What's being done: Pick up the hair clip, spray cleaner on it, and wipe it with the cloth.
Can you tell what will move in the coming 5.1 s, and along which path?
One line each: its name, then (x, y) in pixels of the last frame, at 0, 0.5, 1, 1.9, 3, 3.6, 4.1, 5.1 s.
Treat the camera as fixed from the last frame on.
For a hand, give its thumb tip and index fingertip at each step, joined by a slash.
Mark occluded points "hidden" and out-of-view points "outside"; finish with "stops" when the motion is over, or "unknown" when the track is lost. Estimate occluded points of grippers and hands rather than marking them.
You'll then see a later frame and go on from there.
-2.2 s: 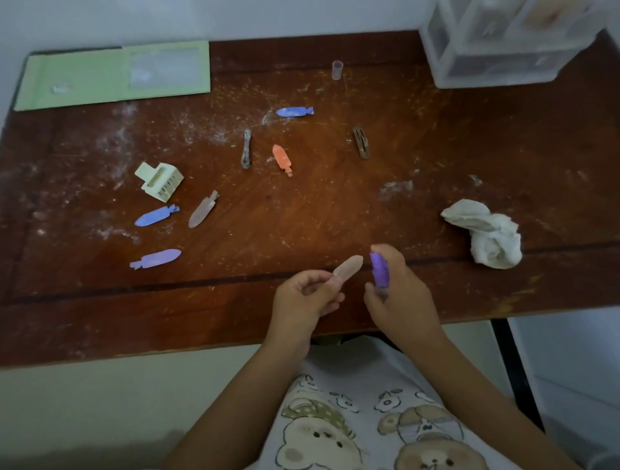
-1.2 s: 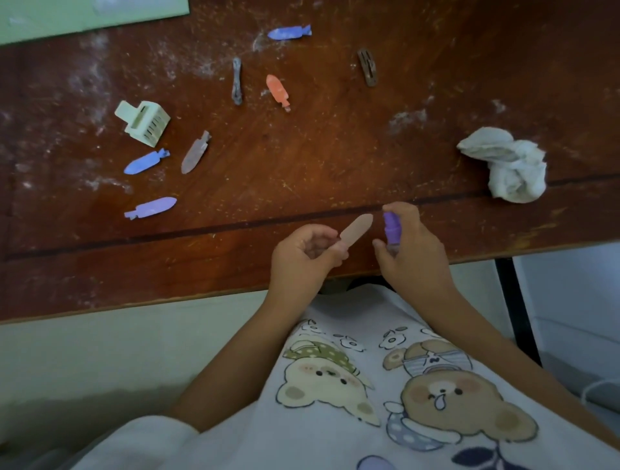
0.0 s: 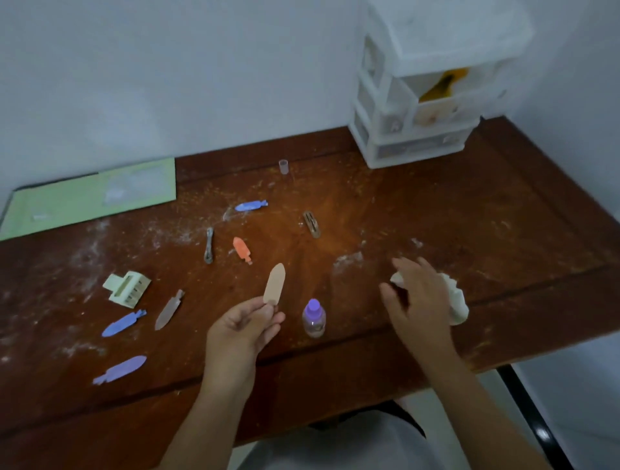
beige hair clip: (274, 285) hidden hidden hidden (477, 257) (476, 248) (462, 232) (438, 206)
white cloth: (449, 297) (438, 236) (469, 257) (491, 256) (494, 250) (485, 279) (491, 243) (463, 255)
left hand: (269, 306)/(273, 293) (391, 250)/(407, 241) (448, 261)/(476, 260) (478, 246)/(492, 241) (452, 273)/(478, 269) (492, 246)/(508, 265) (489, 255)/(523, 268) (432, 209)/(448, 226)
right hand: (382, 285)/(389, 266) (438, 234)/(432, 206) (467, 236)/(456, 231) (496, 243)/(489, 233) (507, 244)/(485, 231) (480, 248)/(500, 257) (517, 253)/(491, 239) (483, 238)/(446, 222)

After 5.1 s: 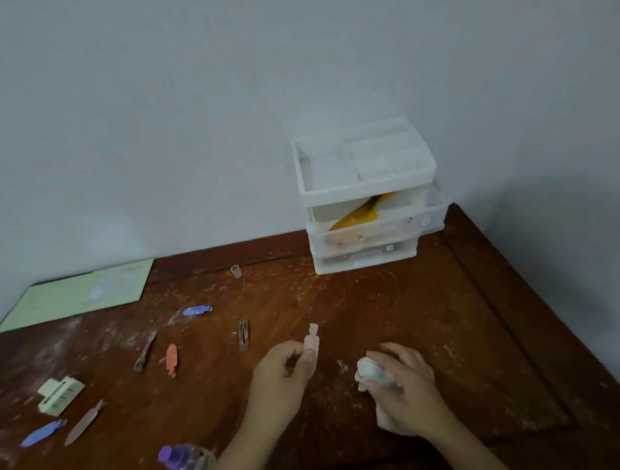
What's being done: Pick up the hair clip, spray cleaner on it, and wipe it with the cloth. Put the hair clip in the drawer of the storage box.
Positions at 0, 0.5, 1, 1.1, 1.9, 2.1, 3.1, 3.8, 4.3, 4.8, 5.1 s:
beige hair clip: (311, 345) (368, 195) hidden hidden hidden hidden hidden hidden hidden hidden hidden
orange hair clip: (171, 360) hidden hidden hidden (153, 362) (165, 358) outside outside outside outside outside
clear spray bottle with purple top: (188, 458) (188, 458) (188, 458) (188, 458) (191, 452) (193, 457) outside outside outside outside (178, 461)
white cloth: (380, 390) (387, 389) (394, 388) stops
left hand: (309, 346)/(314, 371) (375, 188)/(353, 211) (325, 223)/(328, 215) (283, 243)/(287, 229) (172, 371)/(169, 356) (166, 362)/(174, 352) outside outside outside outside outside
right hand: (366, 384)/(358, 349) (396, 225)/(394, 226) (395, 224)/(400, 222) (376, 241)/(386, 232) (174, 453)/(180, 413) (180, 446)/(202, 399) outside outside outside outside/(166, 447) (154, 463)/(163, 426)

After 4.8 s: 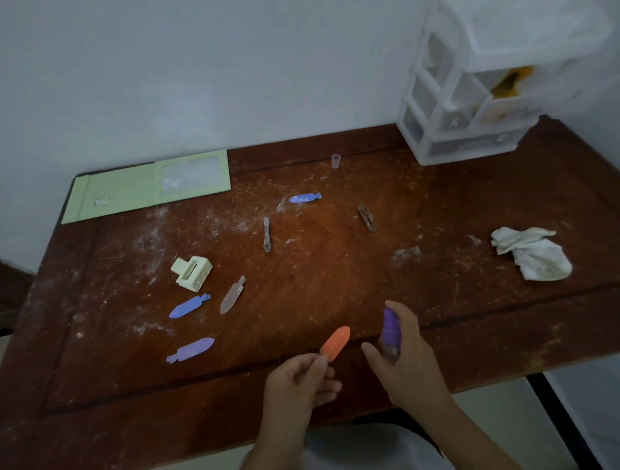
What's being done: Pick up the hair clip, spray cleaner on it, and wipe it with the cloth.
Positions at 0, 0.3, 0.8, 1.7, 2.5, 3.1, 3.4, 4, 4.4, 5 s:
orange hair clip: (334, 345) (325, 325) (401, 226) hidden (532, 266) (519, 258) (539, 263) (509, 266) (531, 261) hidden
clear spray bottle with purple top: (390, 343) (377, 308) stops
white cloth: (534, 253) (534, 253) (534, 253) (524, 265) (558, 270) (553, 251) (574, 257) (575, 277) (576, 269) (586, 262)
left hand: (320, 356)/(330, 356) (312, 340)/(322, 337) (385, 247)/(400, 242) (496, 263)/(526, 267) (507, 268)/(540, 279) (491, 263)/(525, 278) (515, 271)/(552, 263) (499, 274)/(493, 266) (508, 278)/(524, 259) (534, 268)/(573, 267)
right hand: (359, 340)/(377, 294) (353, 312)/(360, 281) (491, 252)/(503, 244) (517, 268)/(494, 263) (552, 268)/(515, 260) (550, 247)/(523, 228) (553, 242)/(534, 228) (551, 264)/(527, 248) (541, 260)/(555, 245) (557, 262)/(536, 243)

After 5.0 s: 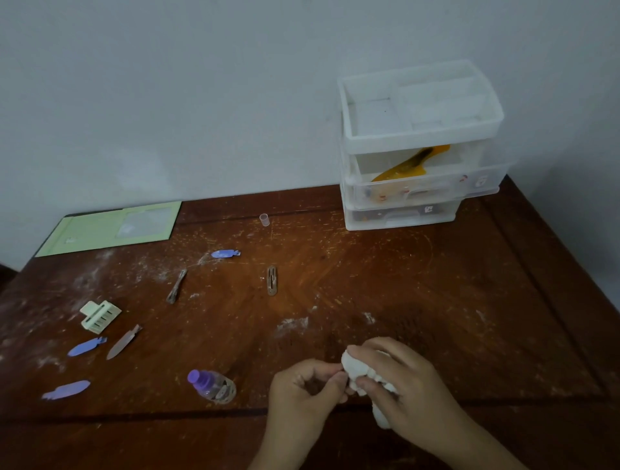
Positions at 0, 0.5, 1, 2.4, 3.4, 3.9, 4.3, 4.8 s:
orange hair clip: hidden hidden (364, 371) (373, 387) (388, 371) (346, 335) (386, 234) (448, 151)
white cloth: (368, 381) (371, 384) (413, 401) (396, 408) (401, 409) (399, 386) (424, 372) (424, 372)
left hand: (349, 373)/(358, 384) (340, 376)/(350, 376) (336, 365)/(348, 366) (369, 390)/(372, 392) (378, 377)/(387, 379) (335, 329)/(345, 342) (359, 240)/(374, 243) (429, 170)/(422, 177)
right hand: (352, 373)/(341, 346) (360, 367)/(347, 354) (378, 378)/(372, 358) (370, 354)/(371, 360) (396, 376)/(385, 364) (388, 362)/(384, 362) (440, 265)/(435, 264) (437, 188)/(450, 188)

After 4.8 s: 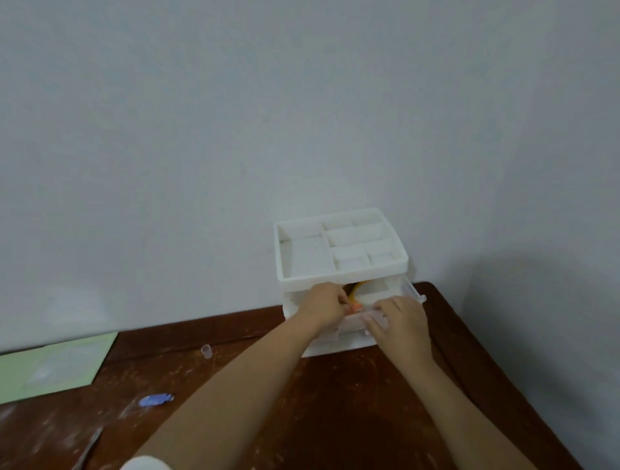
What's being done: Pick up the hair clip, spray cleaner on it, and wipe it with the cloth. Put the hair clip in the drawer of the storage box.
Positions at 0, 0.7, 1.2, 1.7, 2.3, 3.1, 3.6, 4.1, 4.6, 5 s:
orange hair clip: (354, 306) hidden hidden (341, 306) stops
slim gray hair clip: (88, 449) (88, 449) (88, 449) outside outside outside outside outside outside outside
left hand: (353, 306)/(349, 311) outside/(112, 458) outside outside outside outside outside outside outside outside
right hand: (362, 324)/(374, 322) outside outside outside outside outside outside outside outside outside

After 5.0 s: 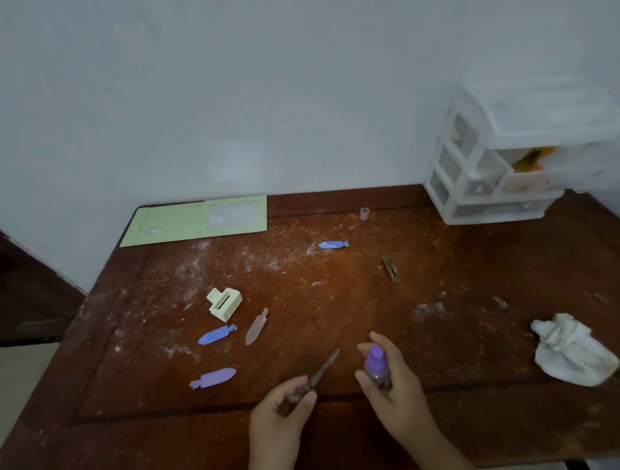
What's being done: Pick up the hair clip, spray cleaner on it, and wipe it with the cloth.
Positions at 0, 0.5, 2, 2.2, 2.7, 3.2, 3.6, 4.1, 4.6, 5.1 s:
slim gray hair clip: (319, 375) (352, 300) (529, 323) (548, 330) (517, 327) (562, 327) (581, 328) (556, 319) (570, 330) (584, 342)
white cloth: (573, 350) (573, 350) (578, 308) (571, 321) (587, 296) (582, 323) (584, 326) (618, 308) (613, 340) outside
left hand: (317, 392)/(315, 378) (334, 326)/(344, 321) (514, 328)/(543, 337) (552, 332)/(561, 341) (493, 348)/(519, 347) (563, 339)/(565, 349) (582, 338)/(576, 336) (542, 339)/(579, 330) (574, 335)/(596, 331) (568, 361)/(580, 341)
right hand: (355, 374)/(362, 334) (414, 359)/(403, 330) (539, 299)/(536, 278) (537, 313)/(531, 297) (549, 284)/(554, 269) (531, 308)/(540, 298) (546, 310)/(562, 294) (591, 315)/(572, 289) (591, 331)/(553, 328) outside/(582, 311)

